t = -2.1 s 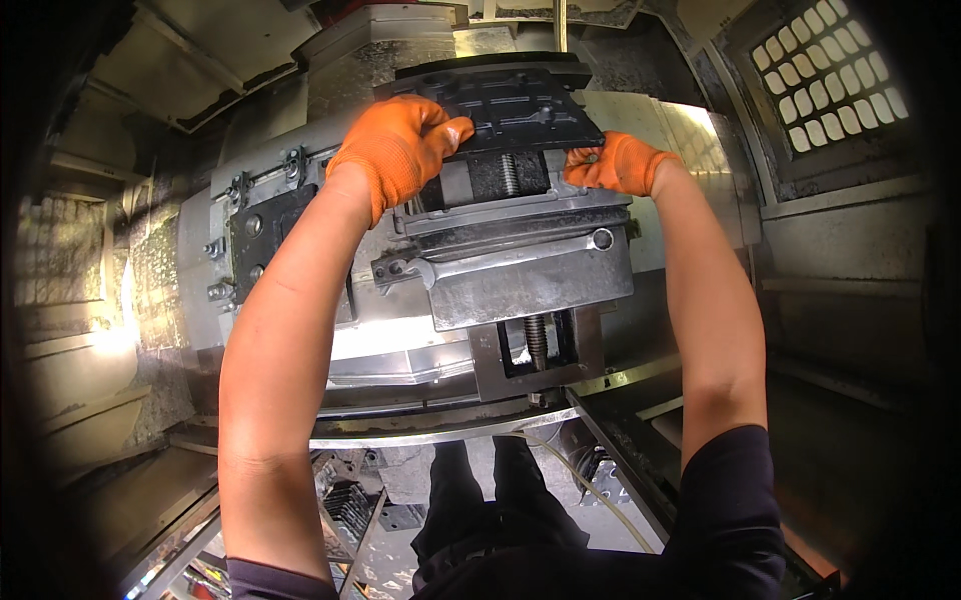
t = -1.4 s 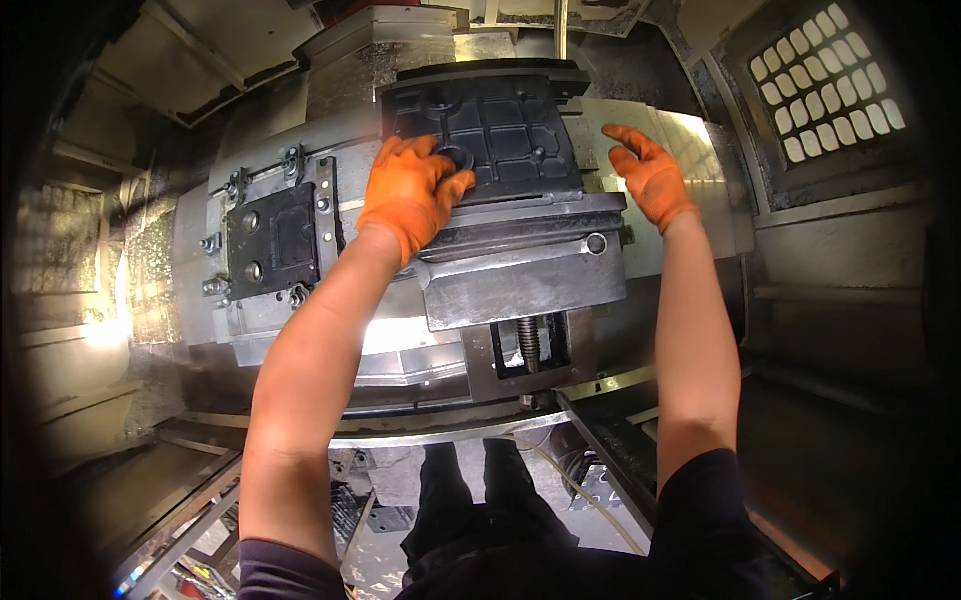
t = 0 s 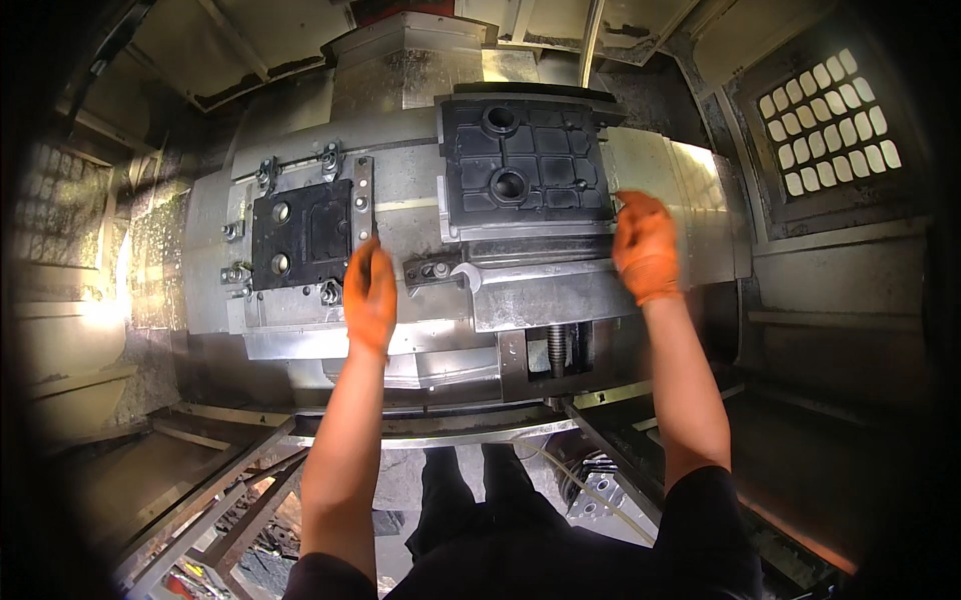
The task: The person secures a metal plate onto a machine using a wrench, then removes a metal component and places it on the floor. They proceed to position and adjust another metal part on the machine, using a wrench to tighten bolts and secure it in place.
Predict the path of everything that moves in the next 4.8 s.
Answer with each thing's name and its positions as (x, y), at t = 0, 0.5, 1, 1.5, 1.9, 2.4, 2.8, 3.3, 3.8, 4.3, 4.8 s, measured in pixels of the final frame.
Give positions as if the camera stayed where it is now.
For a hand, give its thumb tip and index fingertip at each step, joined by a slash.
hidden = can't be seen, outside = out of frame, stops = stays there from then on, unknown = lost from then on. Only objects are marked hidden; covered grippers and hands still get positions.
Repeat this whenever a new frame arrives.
silver combination wrench: (544, 271) (544, 271) (544, 271) (544, 271) (544, 271) (530, 291) (580, 402) (490, 439) (479, 402) (616, 435) (478, 404)
left hand: (383, 265)/(376, 245) (395, 448)/(389, 441) (381, 477)/(376, 473) (390, 517)/(384, 517) (411, 417)/(401, 402) (468, 311)/(464, 313) (517, 267)/(513, 218) (529, 147)/(518, 108) (529, 143)/(518, 106) (529, 154)/(519, 121) (523, 155)/(514, 123)
right hand: (617, 213)/(617, 196) (523, 227)/(498, 203) (486, 230)/(463, 209) (549, 108)/(540, 89) (487, 126)/(477, 110) (521, 352)/(505, 349) (568, 386)/(545, 381) (501, 411)/(492, 406) (492, 385)/(475, 387) (614, 441)/(636, 431) (499, 402)/(482, 391)

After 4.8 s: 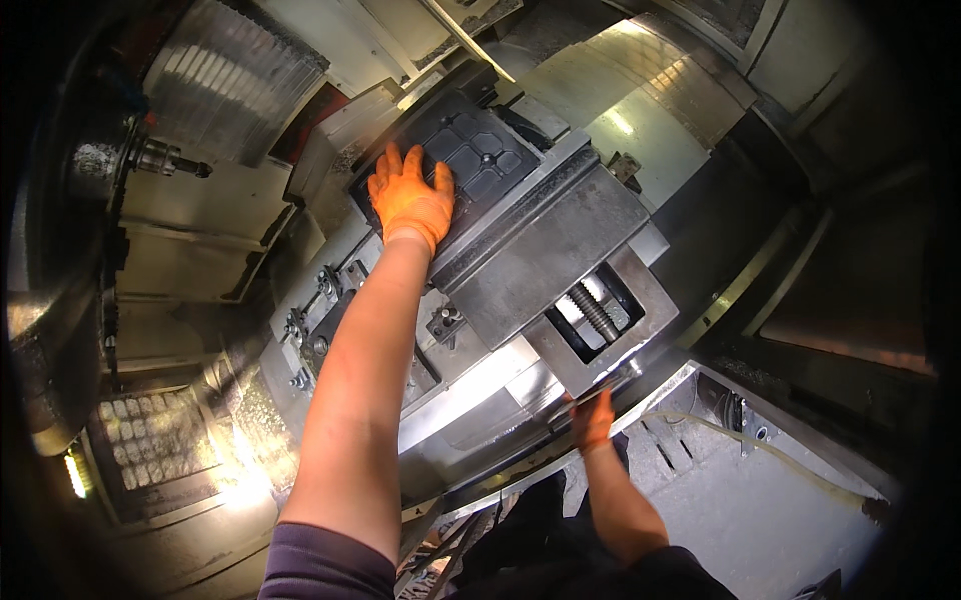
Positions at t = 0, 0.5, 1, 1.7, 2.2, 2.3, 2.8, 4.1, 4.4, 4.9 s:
silver combination wrench: (586, 400) (600, 455) (631, 447) (701, 422) (749, 360) (744, 361) (601, 327) (465, 195) stops
left hand: (445, 165)/(421, 147) (449, 157)/(426, 138) (439, 158)/(415, 139) (738, 453)/(766, 418) (794, 360)/(807, 312) (794, 351)/(801, 310) (449, 330)/(426, 311) (472, 288)/(464, 271) (470, 288)/(463, 278) (470, 292)/(468, 281)
right hand: (607, 387)/(587, 385) (587, 477)/(606, 429) (617, 417)/(638, 381) (665, 405)/(651, 384) (688, 315)/(681, 298) (688, 314)/(682, 296) (598, 275)/(611, 236) (488, 166)/(490, 147) stops

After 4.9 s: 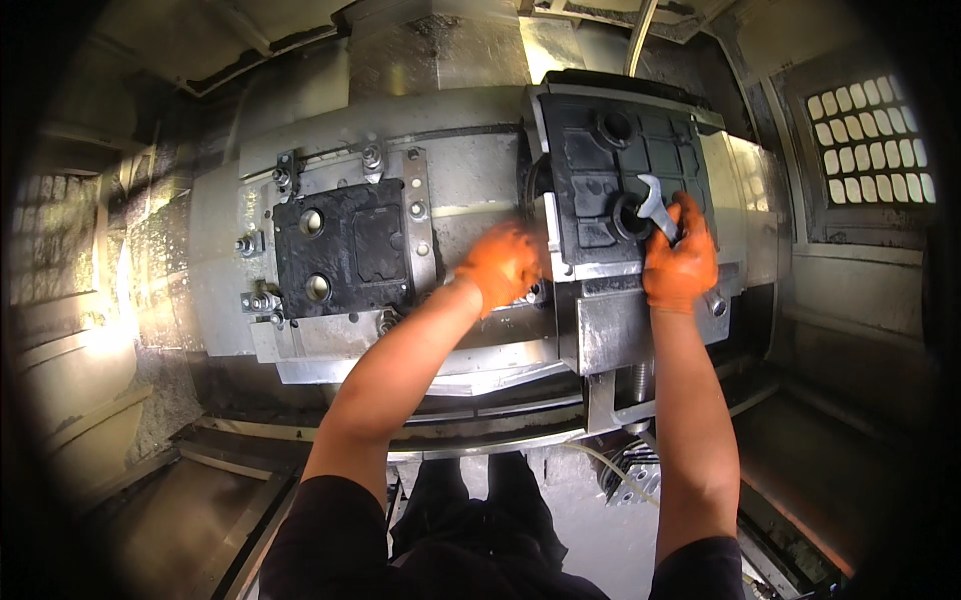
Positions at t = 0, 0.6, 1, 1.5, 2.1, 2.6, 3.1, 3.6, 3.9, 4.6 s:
silver combination wrench: (679, 243) (685, 246) (686, 247) (689, 246) (687, 244) (691, 248) (680, 238) (598, 531) (681, 547) (725, 523)
left hand: (526, 274)/(526, 260) (539, 120)/(547, 112) (531, 121)/(552, 128) (534, 118)/(555, 119) (536, 110)/(560, 118) (540, 117)/(566, 123) (508, 186)/(516, 180) (394, 469)/(392, 470) (354, 481)/(352, 473) (349, 506)/(345, 501)
right hand: (672, 212)/(679, 197) (671, 220)/(687, 199) (680, 219)/(689, 201) (678, 226)/(689, 201) (683, 222)/(692, 203) (683, 234)/(697, 208) (672, 213)/(684, 194) (581, 533)/(592, 513) (704, 542)/(700, 541) (730, 536)/(730, 526)

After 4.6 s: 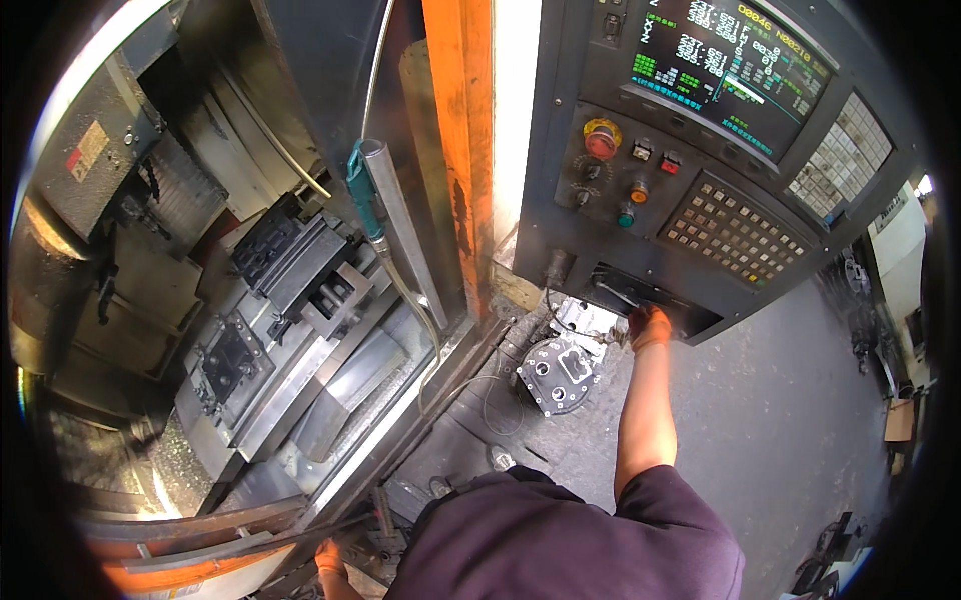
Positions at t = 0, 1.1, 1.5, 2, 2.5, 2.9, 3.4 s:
sliding machine door with window and handle: (195, 537) (132, 544) (132, 531) (160, 490) (145, 444) (167, 434) (182, 460)
sliding machine door with window and handle: (387, 165) (460, 125) (444, 140) (361, 155) (365, 192) (403, 217) (283, 246)
left hand: (337, 546)/(334, 546) (181, 560)/(172, 549) (178, 532)/(175, 534) (218, 464)/(213, 464) (240, 435)/(228, 421) (250, 430)/(237, 411) (372, 518)/(367, 505)
right hand: (652, 298)/(644, 295) (416, 213)/(446, 182) (369, 251)/(376, 221) (258, 398)/(256, 378) (262, 388)/(264, 354) (253, 419)/(255, 384) (596, 493)/(604, 482)

